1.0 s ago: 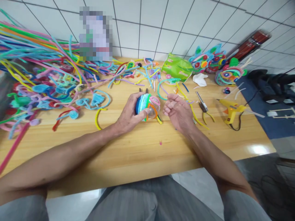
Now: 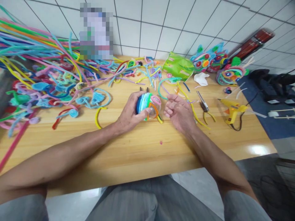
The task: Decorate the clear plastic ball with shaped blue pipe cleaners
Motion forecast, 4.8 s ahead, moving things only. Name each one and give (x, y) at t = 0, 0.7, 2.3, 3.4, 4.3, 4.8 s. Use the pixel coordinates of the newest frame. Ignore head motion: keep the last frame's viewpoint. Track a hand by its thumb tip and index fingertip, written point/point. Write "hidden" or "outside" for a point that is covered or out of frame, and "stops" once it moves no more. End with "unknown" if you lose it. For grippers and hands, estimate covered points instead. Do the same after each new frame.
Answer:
yellow hot glue gun: (233, 109) (233, 109) hidden (181, 116) stops
right hand: (167, 104)/(168, 98) (153, 117)/(147, 108) unknown

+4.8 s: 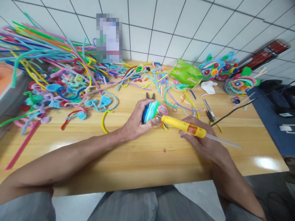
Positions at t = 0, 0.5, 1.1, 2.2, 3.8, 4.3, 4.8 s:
yellow hot glue gun: (186, 126) (186, 127) (188, 125) (186, 125) (251, 113) (241, 117) (237, 118)
right hand: (179, 131)/(179, 129) (181, 132)/(181, 130) (182, 129)/(183, 132) (181, 129)/(182, 131) (240, 112)/(236, 118) (235, 127)/(234, 125) (175, 108)/(174, 106)

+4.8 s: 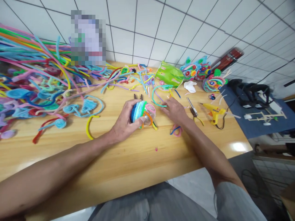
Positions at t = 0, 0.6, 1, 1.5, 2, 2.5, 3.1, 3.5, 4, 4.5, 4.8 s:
clear plastic ball wrapped in colorful pipe cleaners: (143, 114) (143, 113) (143, 114) (142, 113) (142, 113) (142, 113) (142, 114) (142, 113) (142, 114) (141, 110) (138, 109)
small metal scissors: (162, 110) (163, 112) (190, 108) (178, 118) (166, 119) (150, 117) (150, 117) (150, 117) (162, 120) (178, 111) hidden
curved teal pipe cleaner: (153, 96) (154, 97) (189, 93) (159, 104) (155, 104) (159, 103) stops
left hand: (145, 118)/(141, 102) (146, 118)/(142, 102) (146, 118)/(142, 103) (145, 118)/(142, 102) (145, 118)/(142, 102) (145, 118)/(143, 102) (144, 118)/(143, 102) (145, 118)/(143, 102) (145, 118)/(142, 102) (140, 107)/(137, 97) (138, 106)/(135, 97)
right hand: (162, 107)/(162, 106) (164, 113)/(163, 111) (189, 113)/(190, 114) (178, 120)/(182, 118) (166, 122)/(158, 114) (159, 132)/(151, 116) (157, 131)/(151, 116) (157, 130)/(151, 116) (170, 124)/(161, 113) (175, 112)/(177, 104) (148, 129)/(143, 123)

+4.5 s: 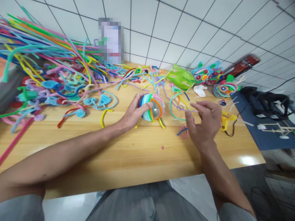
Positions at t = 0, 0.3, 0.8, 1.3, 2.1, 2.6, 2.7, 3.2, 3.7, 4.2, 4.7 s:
small metal scissors: (189, 111) hidden hidden hidden hidden hidden hidden hidden (184, 106) hidden hidden
left hand: (152, 105)/(150, 95) (151, 104)/(148, 95) (153, 111)/(150, 97) (154, 112)/(151, 98) stops
right hand: (185, 112)/(189, 104) (159, 126)/(154, 120) (156, 126)/(152, 123) (156, 122)/(154, 119) (189, 110)/(186, 106) (188, 101)/(189, 98) (187, 99)/(187, 97) (188, 99)/(187, 96) (184, 103)/(187, 99) (183, 105)/(181, 106) (187, 103)/(186, 105)

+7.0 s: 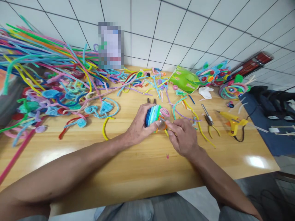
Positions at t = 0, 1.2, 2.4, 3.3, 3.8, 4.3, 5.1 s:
small metal scissors: (168, 126) (169, 132) (168, 135) (171, 138) (174, 138) (168, 134) (188, 119)
right hand: (170, 130)/(164, 121) (165, 132)/(164, 123) (162, 133)/(161, 126) (163, 138)/(164, 128) (171, 140)/(166, 136) (168, 134)/(161, 131) (184, 121)/(183, 117)

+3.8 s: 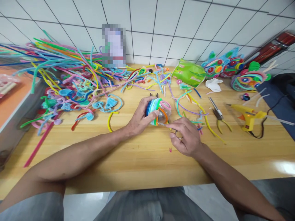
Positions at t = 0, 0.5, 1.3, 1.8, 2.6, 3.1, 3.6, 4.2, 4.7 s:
small metal scissors: (173, 129) (168, 126) (189, 110) (187, 105) stops
right hand: (172, 132)/(165, 127) (170, 127)/(162, 123) (186, 113)/(185, 108) (161, 128)/(160, 112) (160, 125)/(157, 112) (160, 128)/(159, 114) (160, 126)/(164, 111) (159, 125)/(168, 104) (159, 125)/(170, 102)

